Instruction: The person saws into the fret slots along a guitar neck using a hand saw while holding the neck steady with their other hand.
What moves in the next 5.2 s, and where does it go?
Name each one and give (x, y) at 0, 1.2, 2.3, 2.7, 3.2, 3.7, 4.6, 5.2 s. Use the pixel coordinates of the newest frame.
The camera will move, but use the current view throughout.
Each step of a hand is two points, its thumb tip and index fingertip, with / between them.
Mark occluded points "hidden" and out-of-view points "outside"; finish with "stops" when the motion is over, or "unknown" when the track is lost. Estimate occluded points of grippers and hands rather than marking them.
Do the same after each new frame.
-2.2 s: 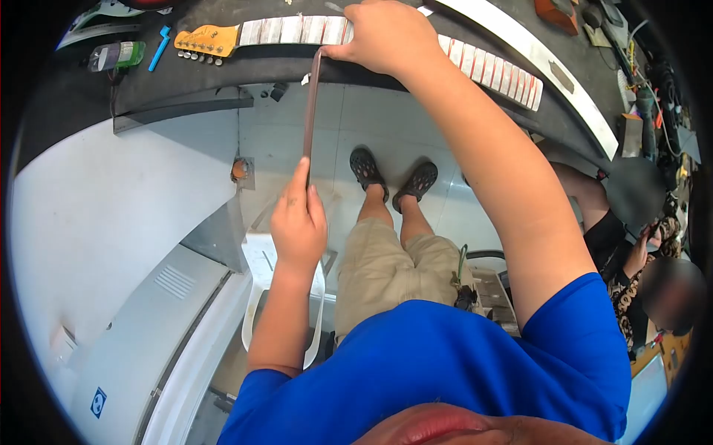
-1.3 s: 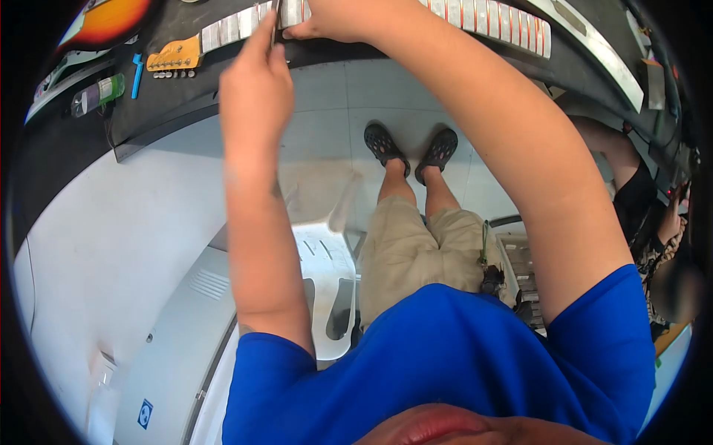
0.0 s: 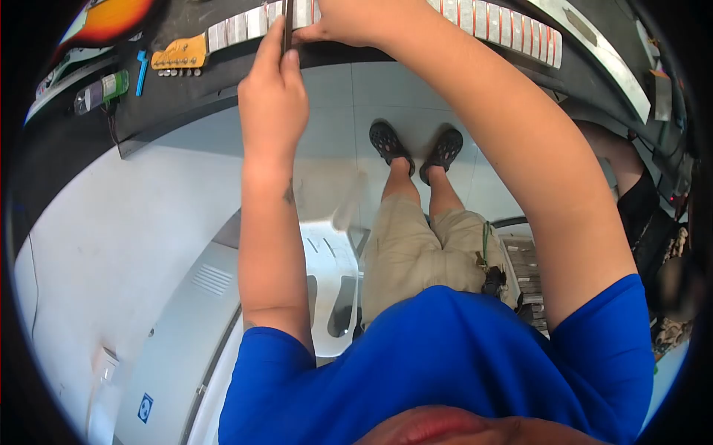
long narrow metal file: (289, 20) (291, 15) (297, 90) (297, 97) (292, 51) (290, 25) (281, 23) (283, 41)
left hand: (293, 62)/(283, 30) (296, 70)/(286, 35) (305, 166)/(294, 131) (303, 160)/(290, 124) (301, 123)/(288, 86) (294, 67)/(285, 32) (288, 66)/(279, 36) (291, 104)/(281, 71)
right hand: (311, 38)/(341, 15) (313, 28)/(339, 3) (307, 28)/(335, 4) (309, 25)/(339, 3) (313, 29)/(340, 6) (307, 26)/(337, 1) (301, 27)/(333, 4) (295, 32)/(327, 3)

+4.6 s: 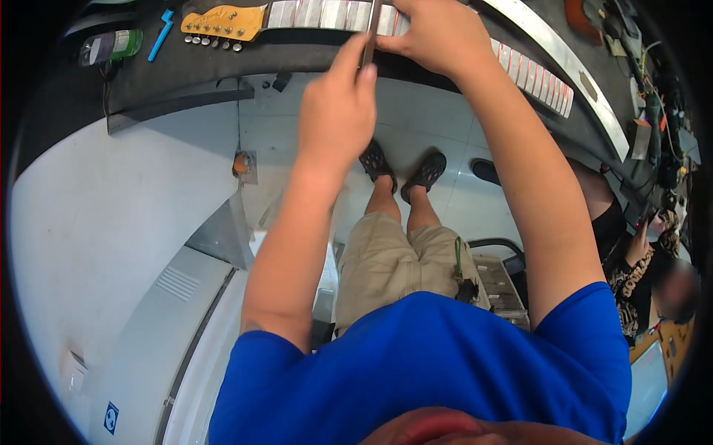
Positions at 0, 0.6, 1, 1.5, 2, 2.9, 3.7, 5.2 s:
long narrow metal file: (373, 24) (368, 42) (369, 35) (363, 60) (357, 86) (358, 90) (360, 72) (363, 61)
left hand: (369, 68)/(364, 36) (359, 105)/(355, 70) (363, 82)/(362, 50) (353, 143)/(351, 107) (350, 152)/(349, 118) (352, 160)/(348, 123) (352, 149)/(349, 116) (354, 140)/(351, 107)

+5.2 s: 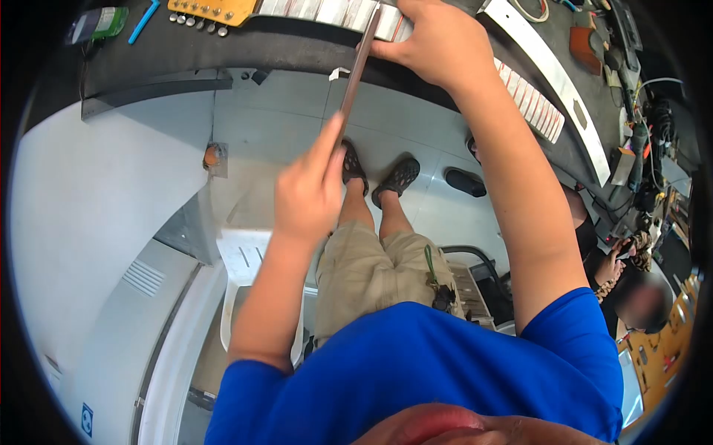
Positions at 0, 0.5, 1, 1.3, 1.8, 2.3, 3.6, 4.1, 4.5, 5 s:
long narrow metal file: (359, 67) (352, 82) (359, 55) (354, 71) (352, 82) (361, 46) (368, 32) (369, 31) (334, 78) (372, 33)
left hand: (338, 152)/(340, 116) (336, 155)/(338, 119) (345, 136)/(345, 97) (338, 152)/(338, 113) (336, 155)/(338, 116) (342, 127)/(344, 88) (346, 99)/(354, 56) (357, 72)/(360, 38) (314, 163)/(314, 129) (362, 67)/(368, 33)

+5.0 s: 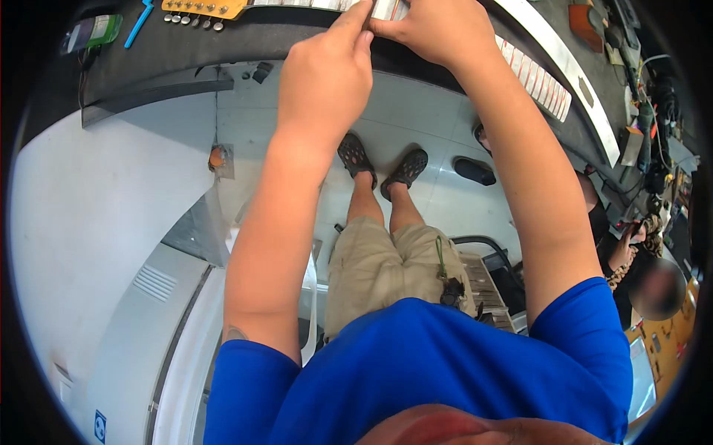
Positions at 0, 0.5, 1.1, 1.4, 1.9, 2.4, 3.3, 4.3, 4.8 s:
long narrow metal file: (369, 13) (326, 82) (409, 4) (377, 67) (403, 22) (407, 5) (415, 4) (371, 73) (391, 32)
left hand: (362, 48)/(365, 14) (325, 184)/(313, 140) (389, 57)/(397, 19) (360, 149)/(368, 107) (374, 90)/(389, 41) (381, 57)/(388, 16) (382, 71)/(397, 24) (357, 139)/(362, 100) (370, 107)/(374, 66)
right hand: (373, 23)/(411, 14) (407, 27)/outside (418, 35)/(446, 16) (421, 36)/(445, 21) (416, 36)/(443, 23) (419, 39)/(444, 25) (427, 36)/(450, 24) (422, 34)/(445, 21) (419, 39)/(445, 23)

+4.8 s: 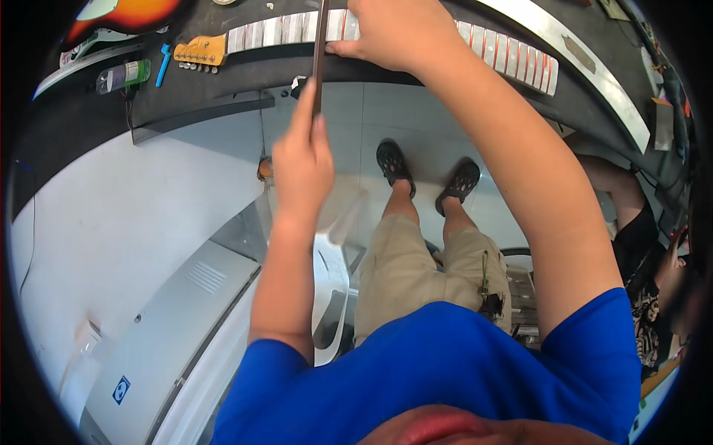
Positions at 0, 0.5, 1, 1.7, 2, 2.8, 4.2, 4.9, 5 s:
long narrow metal file: (320, 50) (321, 36) (319, 45) (318, 67) (316, 65) (313, 50) (311, 78) (311, 27) (312, 55)
left hand: (317, 119)/(313, 83) (314, 74)/(316, 37) (318, 68)/(313, 39) (317, 134)/(312, 98) (315, 124)/(309, 92) (312, 106)/(305, 74) (307, 136)/(301, 108) (318, 74)/(309, 37) (314, 127)/(303, 91)

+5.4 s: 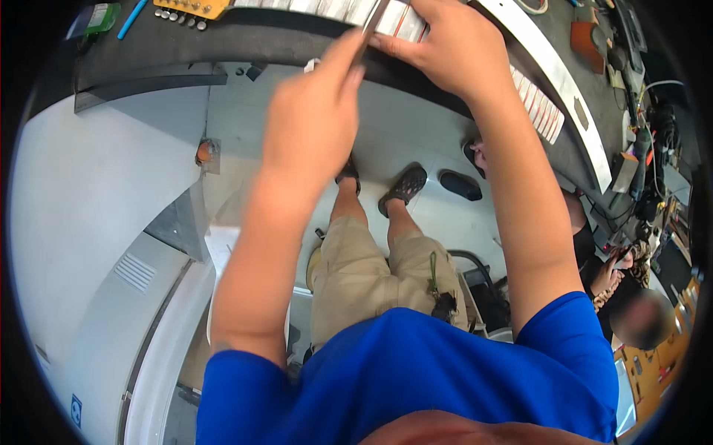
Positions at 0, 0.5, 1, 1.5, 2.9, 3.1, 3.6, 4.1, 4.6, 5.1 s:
long narrow metal file: (374, 20) (368, 34) (355, 62) (340, 108) (374, 27) (356, 67) (348, 83) (355, 67) (364, 40) (373, 31)
left hand: (352, 83)/(358, 37) (346, 112)/(348, 72) (331, 149)/(334, 108) (316, 198)/(315, 163) (361, 68)/(364, 31) (335, 158)/(334, 117) (328, 162)/(330, 125) (332, 157)/(336, 121) (344, 105)/(350, 66) (359, 57)/(366, 19)

